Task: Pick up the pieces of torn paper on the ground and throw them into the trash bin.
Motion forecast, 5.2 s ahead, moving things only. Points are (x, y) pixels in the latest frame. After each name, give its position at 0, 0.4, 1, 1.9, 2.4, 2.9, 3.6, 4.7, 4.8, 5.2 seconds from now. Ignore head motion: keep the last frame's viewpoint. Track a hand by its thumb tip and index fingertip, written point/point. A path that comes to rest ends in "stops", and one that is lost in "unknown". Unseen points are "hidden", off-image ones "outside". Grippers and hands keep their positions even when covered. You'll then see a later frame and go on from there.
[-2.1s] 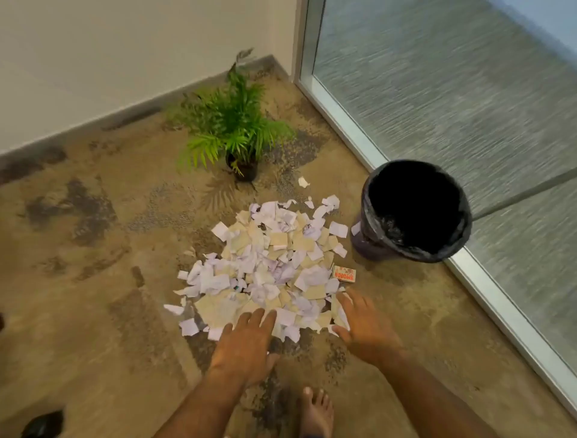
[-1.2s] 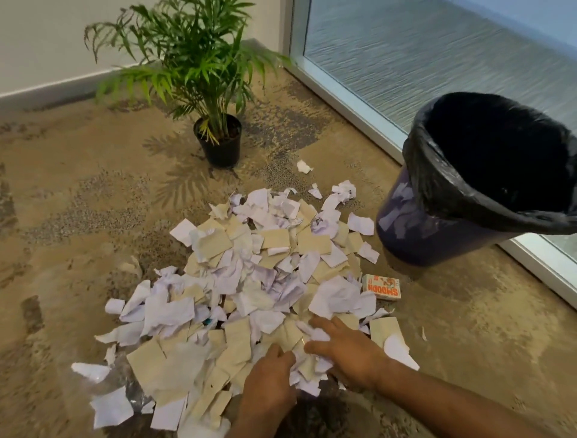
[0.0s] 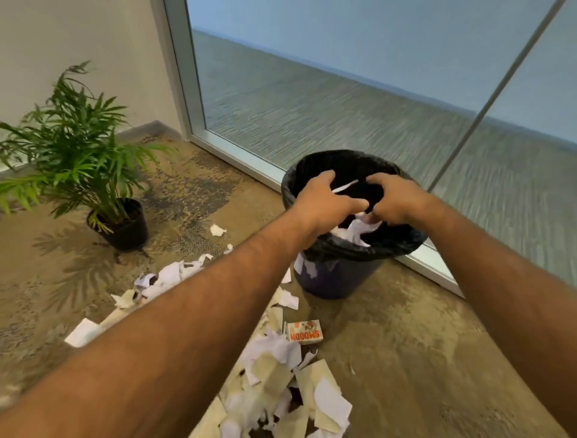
small orange and white carton: (305, 331) (305, 331) (305, 331) (305, 331) (305, 331) (305, 331) (282, 294) (280, 295) (281, 297) (288, 293)
handful of white and beige paper scraps: (266, 357) (266, 357) (273, 364) (341, 204) hidden hidden hidden hidden hidden hidden
handful of white and beige paper scraps: (325, 396) (325, 396) (314, 386) (435, 176) hidden hidden hidden hidden hidden hidden
handful of white and beige paper scraps: hidden hidden hidden hidden hidden hidden (261, 344) (258, 339) (253, 341) (247, 326)
left hand: (366, 205)/(339, 176) (283, 356)/(281, 300) (256, 405)/(268, 376) (342, 189)/(338, 172) (332, 203)/(330, 181) (285, 390)/(297, 329) (267, 367)/(265, 352) (261, 360)/(268, 318) (253, 361)/(256, 333) (248, 333)/(252, 330)
right hand: (364, 222)/(368, 180) (317, 341)/(317, 310) (307, 401)/(295, 380) (420, 204)/(429, 172) (391, 202)/(394, 181) (307, 397)/(338, 351) (295, 345)/(289, 316) (276, 315)/(276, 285) (281, 317)/(276, 290) (286, 312)/(283, 282)

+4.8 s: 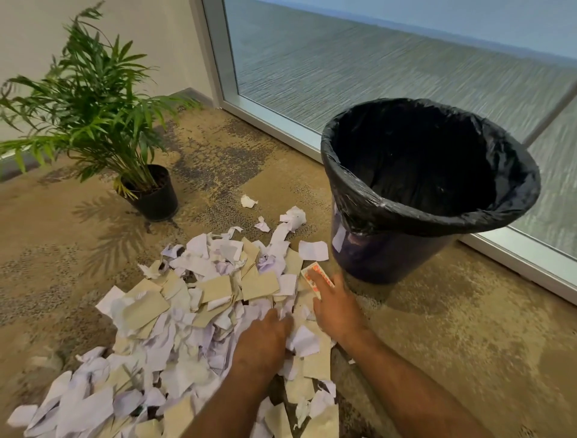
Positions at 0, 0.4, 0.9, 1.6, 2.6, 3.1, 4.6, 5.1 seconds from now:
small orange and white carton: (316, 277) (327, 273) (489, 82) hidden hidden hidden (432, 198) hidden
handful of white and beige paper scraps: (284, 323) (277, 308) (424, 68) hidden hidden hidden hidden hidden
handful of beige paper scraps: hidden hidden hidden (304, 384) (291, 352) (290, 352) (411, 68) (357, 95)
handful of beige paper scraps: hidden hidden hidden (324, 432) (320, 359) (349, 343) (564, 5) (400, 198)
left hand: (284, 345)/(288, 315) (277, 316)/(282, 313) (432, 82)/(405, 87) (321, 435)/(322, 333) (292, 371)/(296, 337) (288, 371)/(292, 350) (442, 90)/(411, 76) (375, 131)/(364, 108)
right hand: (316, 300)/(312, 269) (323, 295)/(321, 260) (455, 104)/(463, 67) outside/(352, 379) (319, 369)/(309, 352) (351, 358)/(336, 345) (519, 76)/(529, 43) (420, 142)/(439, 101)

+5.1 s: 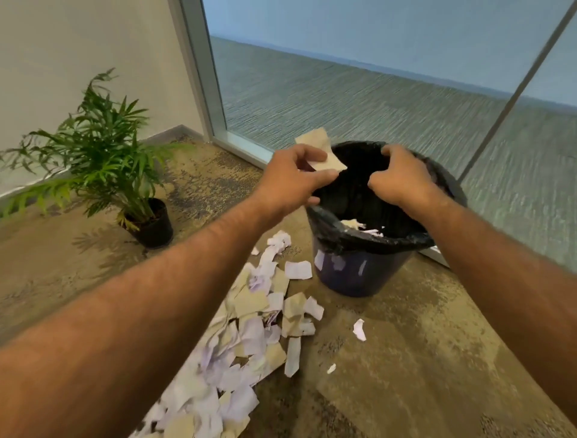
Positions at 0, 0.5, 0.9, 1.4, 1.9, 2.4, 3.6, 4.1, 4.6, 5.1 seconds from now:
handful of beige paper scraps: (319, 151) (319, 148) (362, 162) hidden hidden hidden hidden hidden hidden hidden
handful of beige and white paper scraps: hidden hidden hidden outside outside outside (375, 219) hidden hidden hidden
handful of white and beige paper scraps: hidden hidden hidden hidden hidden hidden hidden hidden outside (179, 435)
left hand: (334, 176)/(326, 159) (317, 174)/(324, 157) (315, 178)/(315, 155) (191, 337)/(191, 306) outside outside (370, 142)/(351, 143) (176, 335)/(176, 311) outside outside/(119, 436)
right hand: (372, 181)/(386, 149) (351, 159)/(345, 144) (386, 163)/(383, 152) (252, 293)/(247, 279) outside (223, 437)/(197, 432) (390, 176)/(405, 154) (186, 350)/(178, 319) outside outside

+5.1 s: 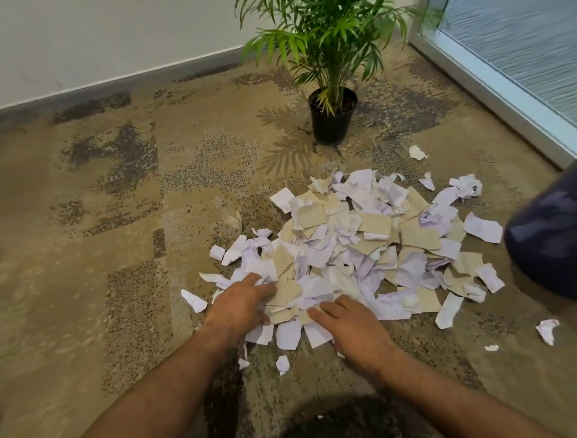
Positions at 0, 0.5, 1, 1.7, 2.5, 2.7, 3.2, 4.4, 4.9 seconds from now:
handful of white and beige paper scraps: (269, 291) (290, 241) outside outside hidden hidden hidden hidden hidden
handful of white and beige paper scraps: (320, 312) (367, 272) outside outside hidden hidden hidden hidden hidden
handful of paper scraps with colorful wrapper: hidden hidden hidden hidden (260, 299) (260, 299) (260, 299) (272, 298) (279, 284)
handful of white paper scraps: hidden hidden hidden hidden hidden (289, 341) (278, 335) (332, 304) (345, 294)
left hand: (266, 318)/(275, 285) (280, 244)/(285, 234) outside outside (223, 337)/(212, 246) (220, 359)/(205, 261) (246, 335)/(248, 261) (288, 325)/(266, 275) (300, 304)/(278, 287)
right hand: (343, 346)/(313, 315) (373, 263)/(363, 252) outside outside (306, 327)/(286, 273) (284, 377)/(275, 286) (280, 341)/(275, 315) (336, 300)/(332, 299) (342, 292)/(345, 291)

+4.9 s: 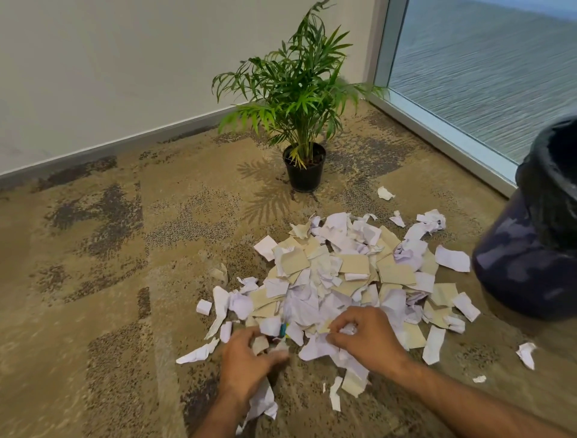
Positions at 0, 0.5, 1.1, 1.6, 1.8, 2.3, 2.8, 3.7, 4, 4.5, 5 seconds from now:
handful of paper scraps with colorful wrapper: (267, 334) (258, 291) (359, 183) outside outside hidden hidden hidden hidden hidden hidden
handful of white paper scraps: (332, 339) (351, 336) (486, 187) outside outside hidden hidden hidden hidden hidden hidden
bunch of small white paper bits: hidden hidden hidden hidden hidden (271, 402) (263, 403) (244, 428) (247, 425) (242, 409) (249, 426)
bunch of small beige and white paper bits: hidden hidden hidden hidden hidden (363, 387) (333, 390) (348, 387) (332, 391) (337, 394) (349, 404)
left hand: (289, 354)/(267, 338) (269, 281)/(243, 295) (369, 193)/(366, 195) outside outside (375, 200)/(367, 195) (244, 431)/(285, 395) (270, 437)/(259, 404) (259, 426)/(261, 407) (255, 400)/(255, 395) (276, 437)/(263, 410)
right hand: (328, 338)/(331, 336) (342, 338)/(347, 337) (469, 194)/(479, 191) outside outside (407, 187)/(400, 174) (351, 405)/(324, 394) (348, 385)/(343, 388) (321, 404)/(311, 376) (325, 369)/(325, 375) (352, 408)/(335, 396)

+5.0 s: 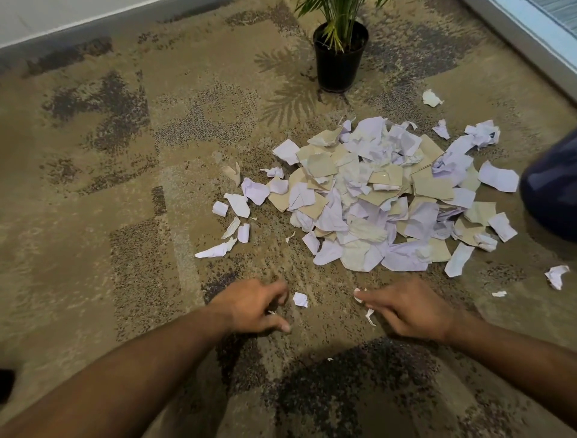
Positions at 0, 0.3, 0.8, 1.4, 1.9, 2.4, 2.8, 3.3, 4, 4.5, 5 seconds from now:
bunch of small white paper bits: (270, 309) (278, 312) (275, 266) (303, 294) (312, 332) (329, 342) (340, 229) outside outside hidden hidden
bunch of small beige and white paper bits: (370, 300) (376, 312) (409, 291) (380, 290) (363, 296) (375, 274) (450, 241) outside outside hidden hidden
left hand: (292, 323)/(280, 302) (289, 323)/(278, 314) (275, 262)/(286, 267) (312, 294)/(303, 293) (336, 358)/(318, 337) (345, 345)/(342, 342) (351, 220)/(342, 237) outside outside (326, 91)/(328, 89) (253, 241)/(248, 161)
right hand: (368, 306)/(351, 296) (370, 315)/(373, 317) (399, 284)/(398, 298) (368, 286)/(371, 289) (351, 305)/(353, 287) (360, 273)/(365, 280) (431, 221)/(453, 242) outside outside (419, 62)/(418, 57) (314, 219)/(288, 155)

